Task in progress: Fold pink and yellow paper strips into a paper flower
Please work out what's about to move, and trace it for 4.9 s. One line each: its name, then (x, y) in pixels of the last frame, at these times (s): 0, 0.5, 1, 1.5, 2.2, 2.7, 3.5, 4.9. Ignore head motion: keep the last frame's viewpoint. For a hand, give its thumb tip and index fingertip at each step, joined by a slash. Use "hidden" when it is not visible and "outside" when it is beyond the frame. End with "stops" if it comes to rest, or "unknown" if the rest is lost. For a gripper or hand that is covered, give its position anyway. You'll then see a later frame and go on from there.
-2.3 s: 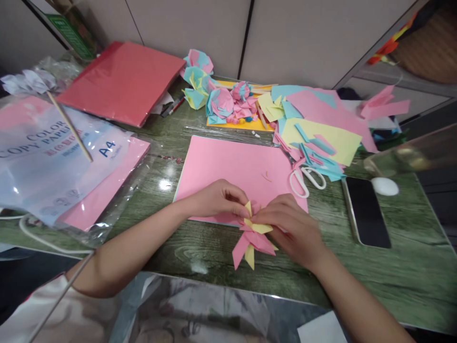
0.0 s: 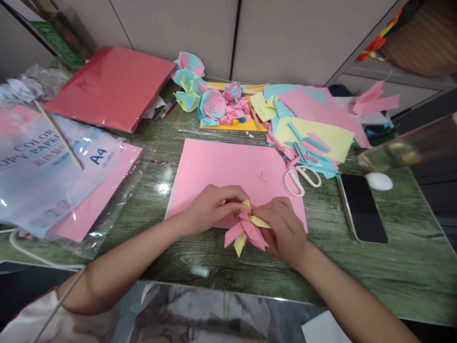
left hand: (244, 206)/(247, 212) (244, 206)/(244, 211) (244, 204)/(245, 209) (245, 204)/(247, 210) (245, 206)/(246, 212) (246, 206)/(248, 211) (249, 211)/(251, 216) (249, 218)/(249, 219)
right hand: (259, 225)/(250, 215) (258, 225)/(249, 218) (256, 224)/(250, 215) (258, 221)/(252, 216) (258, 227)/(250, 219) (257, 222)/(253, 219) (255, 224)/(255, 221) (266, 240)/(262, 243)

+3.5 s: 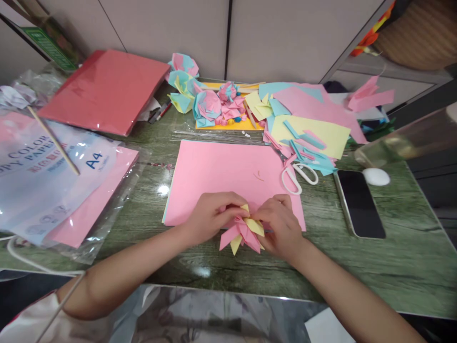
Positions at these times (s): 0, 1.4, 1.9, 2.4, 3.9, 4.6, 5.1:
pink and yellow paper flower: (242, 230) (243, 234) (246, 248) (245, 231) (251, 212) (251, 210) (246, 207)
left hand: (245, 211)/(247, 216) (245, 218)/(245, 219) (246, 240)/(255, 240) (243, 222)/(247, 218) (245, 220)/(246, 220) (246, 220)/(247, 221) (236, 191)/(235, 191)
right hand: (251, 224)/(252, 221) (262, 239)/(258, 243) unknown

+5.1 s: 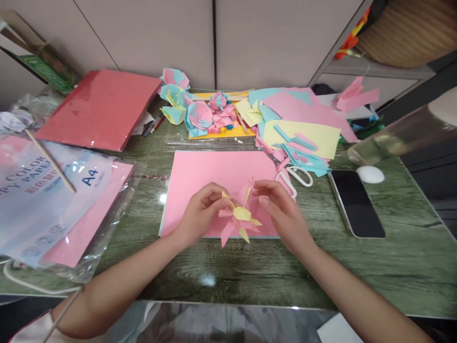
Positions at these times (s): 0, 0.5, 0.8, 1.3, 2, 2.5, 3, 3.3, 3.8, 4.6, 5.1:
pink and yellow paper flower: (240, 215) (239, 206) (234, 204) (217, 214) (207, 198) (222, 195) (226, 189) (226, 189) (226, 188) (232, 180) (231, 185)
left hand: (229, 200)/(228, 200) (217, 186)/(229, 185) (230, 207)/(234, 190) (224, 203)/(227, 196) (210, 187)/(214, 181) (226, 180)/(226, 177) (229, 174)/(226, 175) (230, 176)/(225, 175) (229, 179)/(222, 179) (229, 187)/(230, 185) (227, 190)/(228, 189)
right hand: (262, 199)/(259, 186) (249, 196)/(251, 190) (243, 199)/(246, 193) (228, 207)/(231, 196) (218, 190)/(213, 182) (229, 184)/(229, 181) (231, 181)/(231, 178) (231, 180)/(231, 179) (232, 184)/(232, 181) (238, 187)/(236, 176) (235, 188)/(238, 187)

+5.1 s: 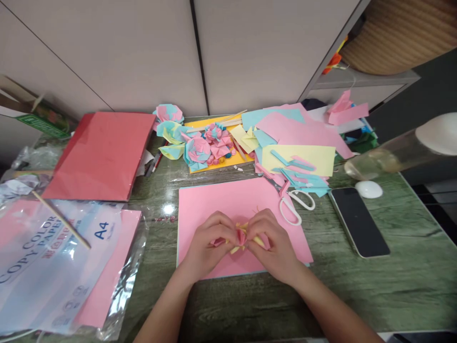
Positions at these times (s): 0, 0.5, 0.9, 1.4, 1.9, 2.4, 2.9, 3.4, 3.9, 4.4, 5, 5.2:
pink and yellow paper flower: (241, 238) (239, 245) (238, 237) (238, 238) (238, 236) (237, 238) (238, 236) (239, 236) (238, 238) (236, 244) stops
left hand: (238, 244)/(239, 246) (242, 236)/(237, 236) (240, 225)/(236, 224) (238, 224)/(238, 223) (237, 228)/(237, 219) (234, 227)/(236, 225) (234, 227)/(236, 224) (234, 224)/(237, 222) (234, 230)/(234, 228) (233, 236)/(234, 232) (234, 239)/(233, 237) (233, 239)/(235, 239)
right hand: (244, 239)/(248, 242) (242, 237)/(247, 236) (239, 228)/(245, 227) (239, 227)/(245, 227) (241, 227)/(247, 226) (241, 228)/(242, 224) (243, 225)/(240, 222) (243, 223)/(242, 221) (242, 227)/(240, 224) (240, 234)/(240, 234) (237, 237)/(240, 236) (239, 238)/(240, 237)

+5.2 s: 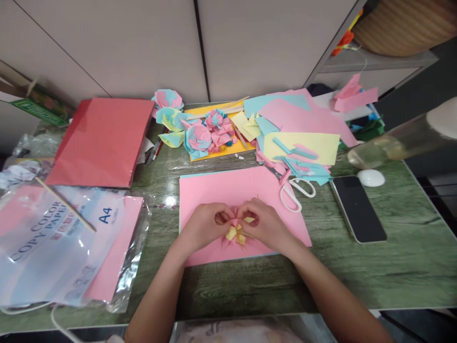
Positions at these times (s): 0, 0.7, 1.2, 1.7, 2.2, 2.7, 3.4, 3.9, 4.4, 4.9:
pink and yellow paper flower: (236, 231) (238, 230) (235, 232) (236, 242) (237, 236) (236, 234) (239, 245) (237, 253) (235, 242) (235, 241)
left hand: (233, 223)/(236, 224) (237, 228)/(233, 222) (233, 229)/(232, 224) (234, 234)/(232, 231) (235, 230)/(235, 228) (229, 226)/(233, 223) (237, 237)/(231, 228) (237, 244)/(233, 235) (237, 233)/(233, 229) (236, 232)/(233, 229)
right hand: (239, 222)/(240, 221) (238, 224)/(238, 224) (241, 228)/(239, 224) (239, 237)/(241, 233) (239, 230)/(242, 230) (242, 225)/(239, 226) (242, 227)/(240, 232) (239, 243)/(241, 242) (236, 231)/(241, 236) (235, 230)/(239, 234)

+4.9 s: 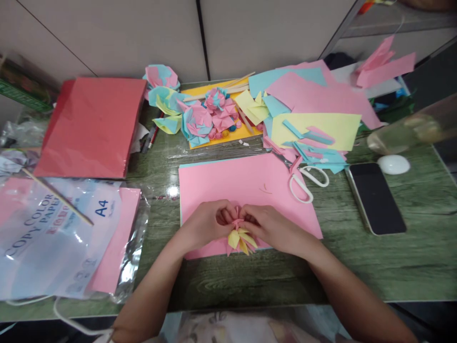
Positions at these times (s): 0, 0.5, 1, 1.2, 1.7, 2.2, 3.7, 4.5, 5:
pink and yellow paper flower: (240, 235) (240, 233) (240, 234) (240, 233) (239, 234) (239, 233) (239, 209) (237, 208) (238, 212)
left hand: (241, 226)/(237, 223) (242, 222)/(239, 221) (244, 220)/(241, 217) (240, 221)/(240, 218) (239, 223)/(240, 220) (241, 223)/(241, 222) (244, 217)/(240, 207) (241, 211)/(237, 205) (239, 216)/(241, 204)
right hand: (240, 224)/(244, 228) (241, 221)/(248, 227) (241, 218)/(245, 225) (242, 224)/(246, 228) (241, 224)/(247, 230) (240, 225)/(246, 230) (256, 207)/(249, 205) (253, 206)/(244, 198) (251, 208)/(246, 205)

